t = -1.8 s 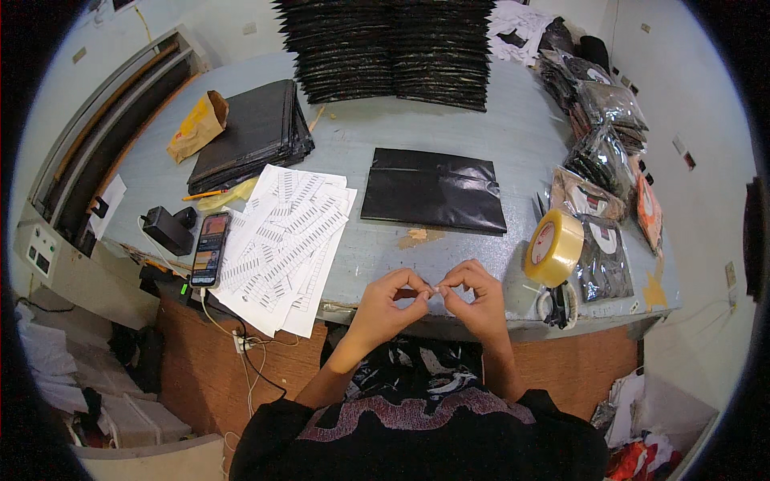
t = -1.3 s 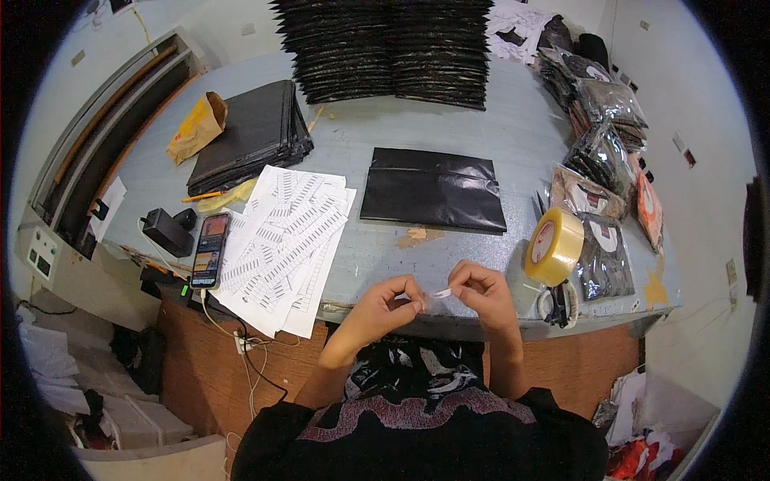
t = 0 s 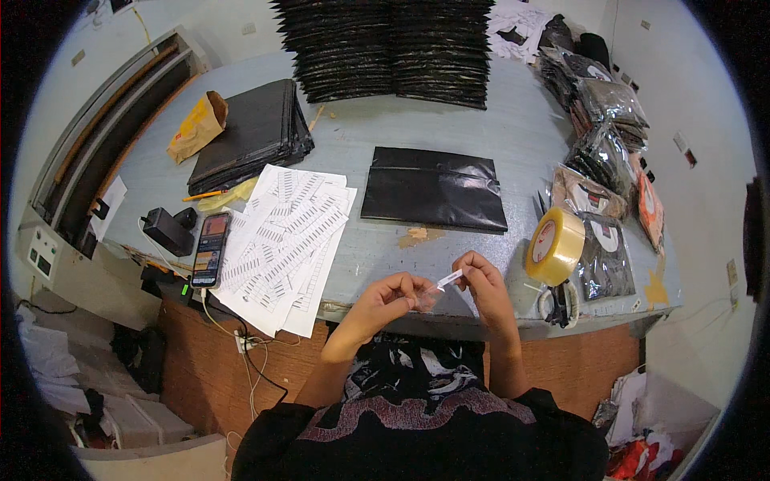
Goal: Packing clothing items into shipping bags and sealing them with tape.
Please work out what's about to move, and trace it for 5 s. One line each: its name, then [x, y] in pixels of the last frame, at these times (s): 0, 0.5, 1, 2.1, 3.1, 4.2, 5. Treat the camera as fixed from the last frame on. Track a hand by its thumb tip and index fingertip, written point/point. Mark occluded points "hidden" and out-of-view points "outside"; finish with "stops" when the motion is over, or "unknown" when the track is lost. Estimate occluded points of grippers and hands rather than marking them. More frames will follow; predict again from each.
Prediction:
small white label with clear tape: [448, 279] [451, 273] [415, 281] [427, 280] [455, 277] [438, 292] [461, 277]
left hand: [416, 300]/[411, 303] [414, 294]/[405, 298] [406, 286]/[401, 292] [403, 282]/[402, 288] [401, 302]/[401, 302] [413, 302]/[410, 304] [416, 300]/[413, 303]
right hand: [464, 267]/[460, 275] [468, 263]/[463, 271] [470, 267]/[473, 266] [441, 290]/[447, 283] [469, 273]/[462, 271] [451, 295]/[446, 292] [469, 267]/[462, 265]

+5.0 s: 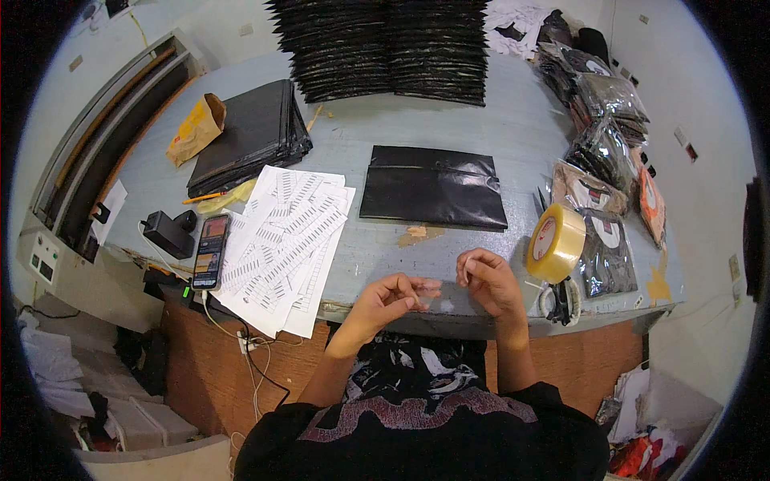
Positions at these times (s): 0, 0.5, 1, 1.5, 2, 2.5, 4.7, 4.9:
small white label with clear tape: [461, 275] [458, 273] [458, 275] [458, 279] [455, 281] [455, 283] [420, 291] [420, 290]
left hand: [416, 299]/[413, 302] [412, 293]/[410, 295] [412, 295]/[425, 287] [410, 282]/[414, 289] [414, 292]/[413, 292] [415, 294]/[425, 279] [414, 296]/[427, 273] [414, 294]/[427, 272]
right hand: [469, 265]/[462, 264] [459, 277]/[460, 264] [463, 272]/[462, 263] [466, 273]/[459, 266] unknown

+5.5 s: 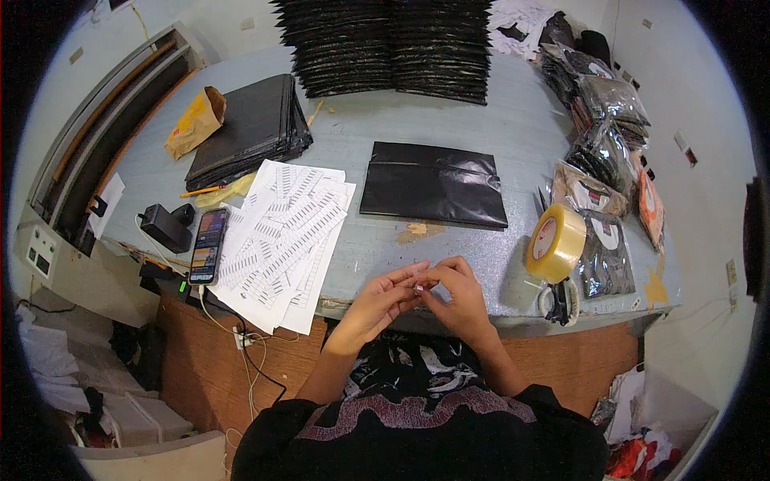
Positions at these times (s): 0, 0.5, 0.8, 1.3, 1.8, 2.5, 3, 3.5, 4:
left hand: [414, 287]/[426, 265] [414, 287]/[428, 265] [408, 274]/[425, 269] [400, 269]/[419, 269] [397, 262]/[413, 255] [399, 271]/[420, 262] [395, 266]/[413, 256] [411, 285]/[409, 269] [411, 283]/[409, 278]
right hand: [424, 291]/[423, 278] [426, 291]/[425, 274] [423, 293]/[420, 276] [421, 294]/[419, 273] [422, 284]/[421, 283] [423, 288]/[425, 291] [427, 292]/[431, 294] stops

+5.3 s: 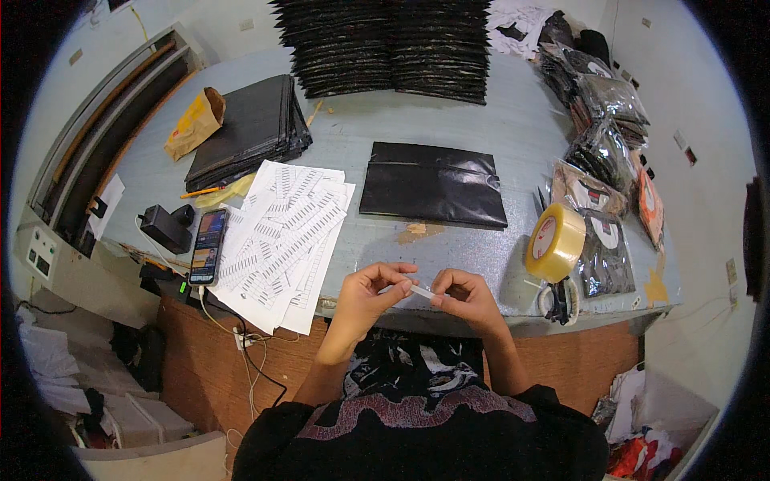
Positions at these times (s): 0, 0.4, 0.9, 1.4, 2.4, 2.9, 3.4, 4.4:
small white label with clear tape: [422, 291] [425, 293] [422, 292] [425, 294] [419, 287] [423, 270] [416, 262] [424, 166]
left hand: [407, 285]/[408, 281] [408, 286]/[407, 283] [405, 283]/[403, 265] [410, 286]/[405, 253] [402, 291]/[390, 264] [412, 274]/[401, 240] [404, 264]/[390, 235] [402, 170]/[401, 161]
right hand: [435, 301]/[438, 299] [436, 303]/[442, 300] [437, 303]/[443, 300] [436, 302]/[441, 299] [441, 283]/[434, 292] [439, 273]/[436, 274] [434, 263]/[432, 262] [458, 144]/[462, 141]

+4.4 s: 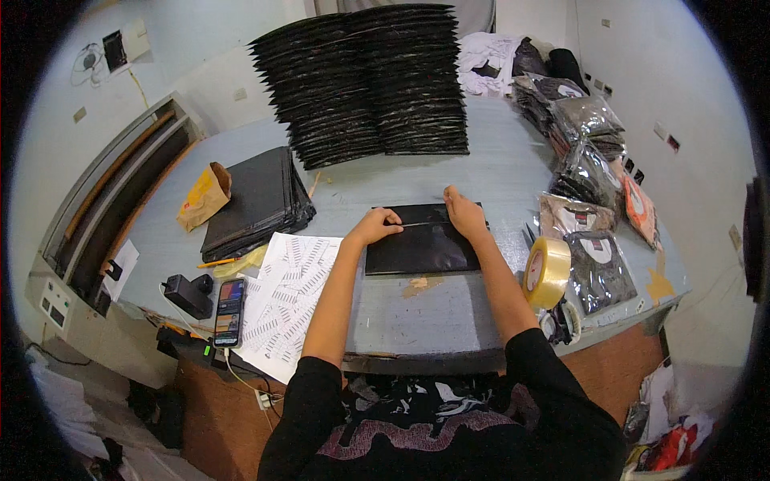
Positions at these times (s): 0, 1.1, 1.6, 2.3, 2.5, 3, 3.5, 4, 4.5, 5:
small white label with clear tape: [420, 224] [436, 219] [444, 190] [427, 217] stops
left hand: [400, 230]/[399, 222] [413, 222]/[415, 217] [438, 239]/[434, 221] stops
right hand: [447, 198]/[451, 195] [462, 192]/[465, 190] [457, 189]/[458, 190] [434, 214]/[436, 214] [434, 215]/[437, 214] [436, 216]/[440, 216] [433, 211]/[430, 207] [428, 217]/[421, 215] [436, 214]/[431, 204] [441, 208]/[435, 202]

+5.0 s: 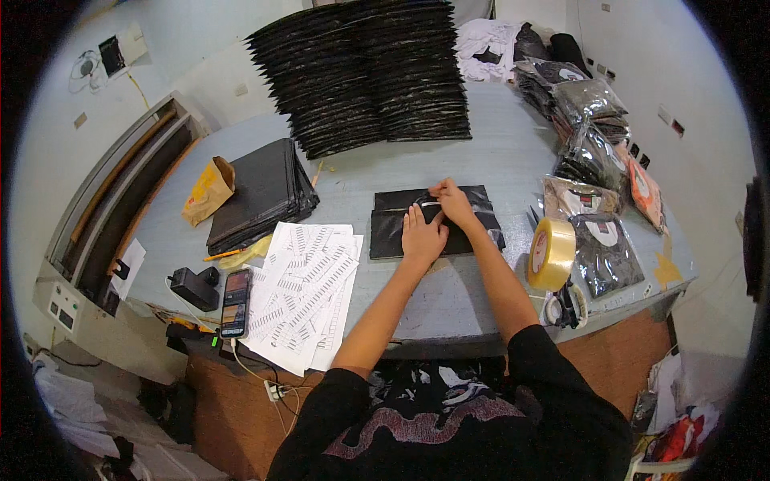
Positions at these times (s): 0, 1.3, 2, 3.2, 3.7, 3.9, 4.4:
left hand: [443, 224]/[440, 209] [438, 218]/[428, 197] [433, 218]/[413, 200] [439, 195]/[434, 182] [433, 202]/[427, 189] [428, 201]/[414, 188] [398, 200]/[385, 191]
right hand: [444, 192]/[437, 187] [467, 166]/[450, 173] [449, 179]/[442, 182] [430, 209]/[432, 188] [445, 202]/[452, 187] [461, 200]/[468, 187] [486, 196]/[494, 186]

